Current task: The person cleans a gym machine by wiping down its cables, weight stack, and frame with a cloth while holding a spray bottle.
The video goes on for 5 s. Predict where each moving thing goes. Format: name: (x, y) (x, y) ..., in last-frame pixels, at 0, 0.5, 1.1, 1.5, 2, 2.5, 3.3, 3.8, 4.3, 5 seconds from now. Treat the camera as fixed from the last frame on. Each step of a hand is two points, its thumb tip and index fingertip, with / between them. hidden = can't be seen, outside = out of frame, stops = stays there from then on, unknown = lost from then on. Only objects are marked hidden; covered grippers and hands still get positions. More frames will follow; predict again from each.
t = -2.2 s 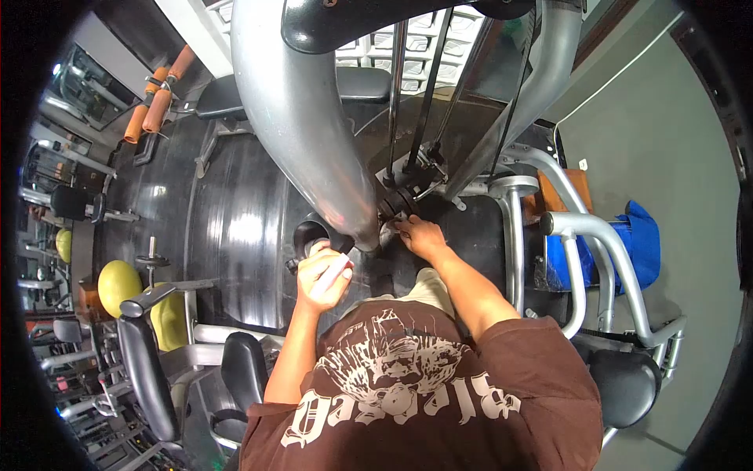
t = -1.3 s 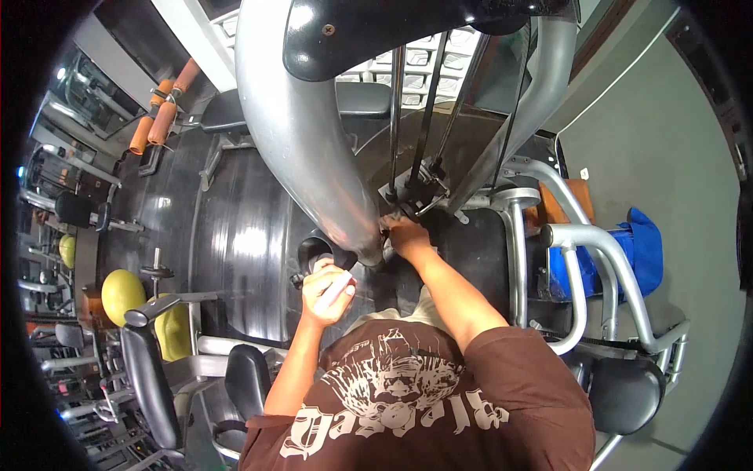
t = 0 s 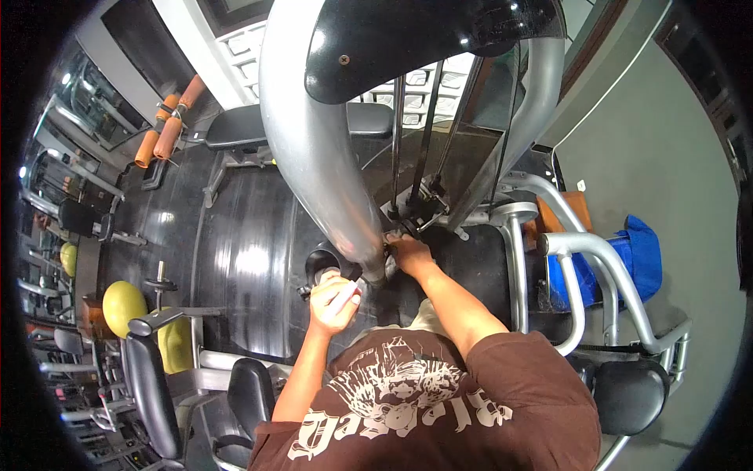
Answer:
beige cleaning cloth: (392, 239) (397, 238) (395, 228) (406, 250) (407, 240) (399, 229) (412, 242) (398, 229) (405, 230) (422, 246)
right hand: (394, 248)/(391, 237) (400, 248)/(397, 238) (396, 242)/(393, 226) (408, 261)/(403, 247) (410, 253)/(405, 240) (404, 240)/(399, 228) (413, 256)/(410, 243) (400, 240)/(399, 229) (408, 240)/(406, 231) (422, 253)/(422, 244)

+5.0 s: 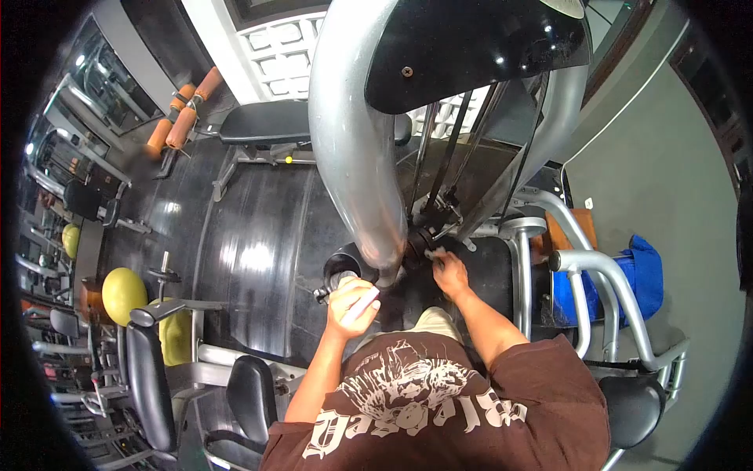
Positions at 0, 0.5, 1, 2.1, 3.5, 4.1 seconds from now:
beige cleaning cloth: (437, 256) (418, 246) (415, 236) (426, 258) (432, 253) (425, 253)
right hand: (437, 262)/(436, 254) (420, 260)/(417, 249) (419, 241)/(417, 230) (426, 266)/(423, 255) (433, 260)/(430, 248) (428, 264)/(424, 254)

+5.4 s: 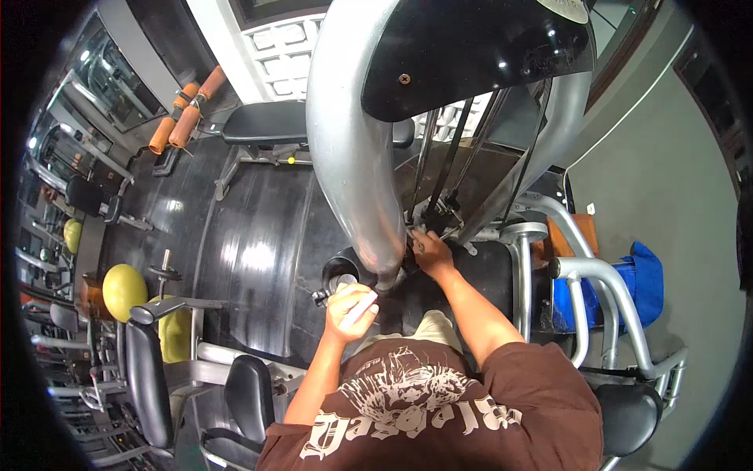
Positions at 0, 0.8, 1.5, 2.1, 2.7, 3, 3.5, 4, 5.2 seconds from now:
clear spray bottle with white and pink head: (360, 311) (361, 309) (361, 311) (361, 310) (362, 310) (361, 311) (403, 325) (415, 295) (365, 309)
beige cleaning cloth: (416, 239) (426, 247) (431, 265) (420, 258) (409, 255) (422, 242) (458, 272) (473, 279) (441, 275)
left hand: (376, 307)/(373, 301) (375, 306)/(374, 300) (376, 307)/(374, 299) (376, 307)/(374, 299) (380, 306)/(376, 300) (376, 308)/(374, 300) (422, 318)/(418, 314) (429, 287)/(419, 293) (381, 306)/(378, 298)
right hand: (415, 244)/(413, 234) (425, 256)/(423, 247) (430, 274)/(428, 265) (423, 273)/(417, 258) (414, 262)/(409, 252) (423, 255)/(419, 241) (453, 248)/(450, 242) (472, 251)/(473, 244) (445, 276)/(442, 264)

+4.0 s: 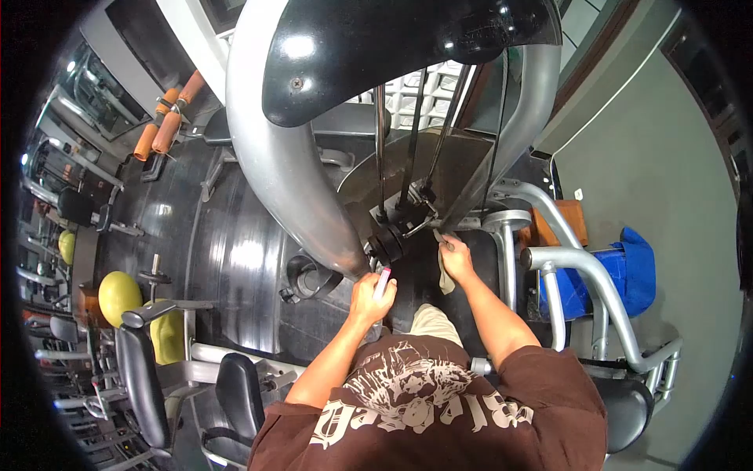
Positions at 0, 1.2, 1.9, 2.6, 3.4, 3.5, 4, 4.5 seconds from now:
clear spray bottle with white and pink head: (380, 290) (324, 305) (323, 313) stops
beige cleaning cloth: (445, 271) (415, 267) (416, 261) (399, 235) (391, 247) (392, 236) (401, 238) (402, 231)
left hand: (394, 281)/(385, 287) (339, 302)/(336, 294) (331, 302)/(334, 299) stops
right hand: (442, 243)/(444, 235) (418, 268)/(415, 256) (418, 267)/(416, 254) (397, 250)/(403, 237) (392, 259)/(388, 246) (393, 249)/(391, 236) (399, 249)/(398, 235) (400, 241)/(402, 228)

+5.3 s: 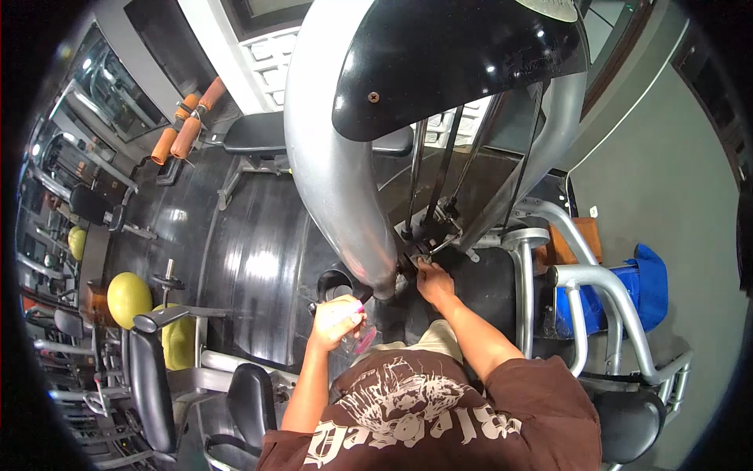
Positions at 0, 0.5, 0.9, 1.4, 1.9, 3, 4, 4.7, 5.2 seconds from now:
beige cleaning cloth: (421, 261) (432, 260) (429, 250) (426, 244) (421, 246) (427, 261) (428, 253) (429, 251) (438, 245)
right hand: (421, 272)/(420, 260) (431, 270)/(431, 258) (430, 253)/(433, 243) (425, 251)/(424, 238) (417, 252)/(413, 239) (427, 273)/(427, 259) (430, 263)/(428, 247) (430, 258)/(426, 243) (440, 250)/(437, 240)

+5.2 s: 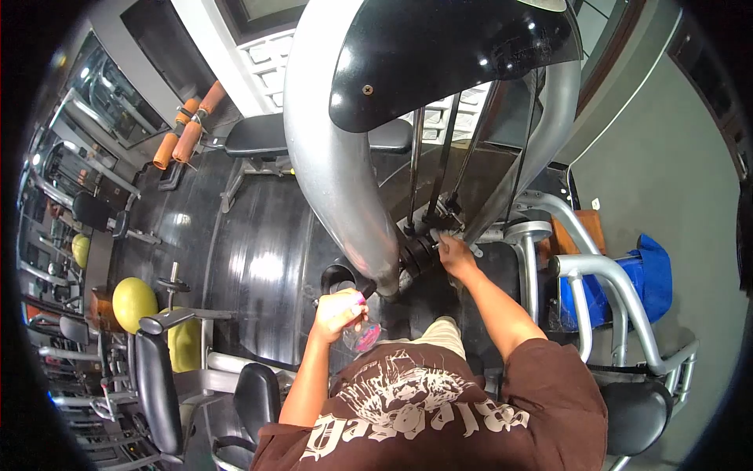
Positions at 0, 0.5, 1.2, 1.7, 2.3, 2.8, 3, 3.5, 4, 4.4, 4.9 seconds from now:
beige cleaning cloth: (439, 239) (423, 247) (436, 255) (431, 241) (431, 242) (430, 252) (429, 246) (430, 239) (417, 259) (430, 255) (433, 240)
right hand: (441, 244)/(438, 234) (424, 252)/(422, 243) (433, 266)/(434, 249) (432, 244)/(430, 232) (430, 246)/(430, 235) (431, 255)/(427, 245) (430, 250)/(429, 236) (429, 240)/(425, 230) (420, 264)/(413, 252) (431, 266)/(428, 251) (435, 243)/(432, 236)

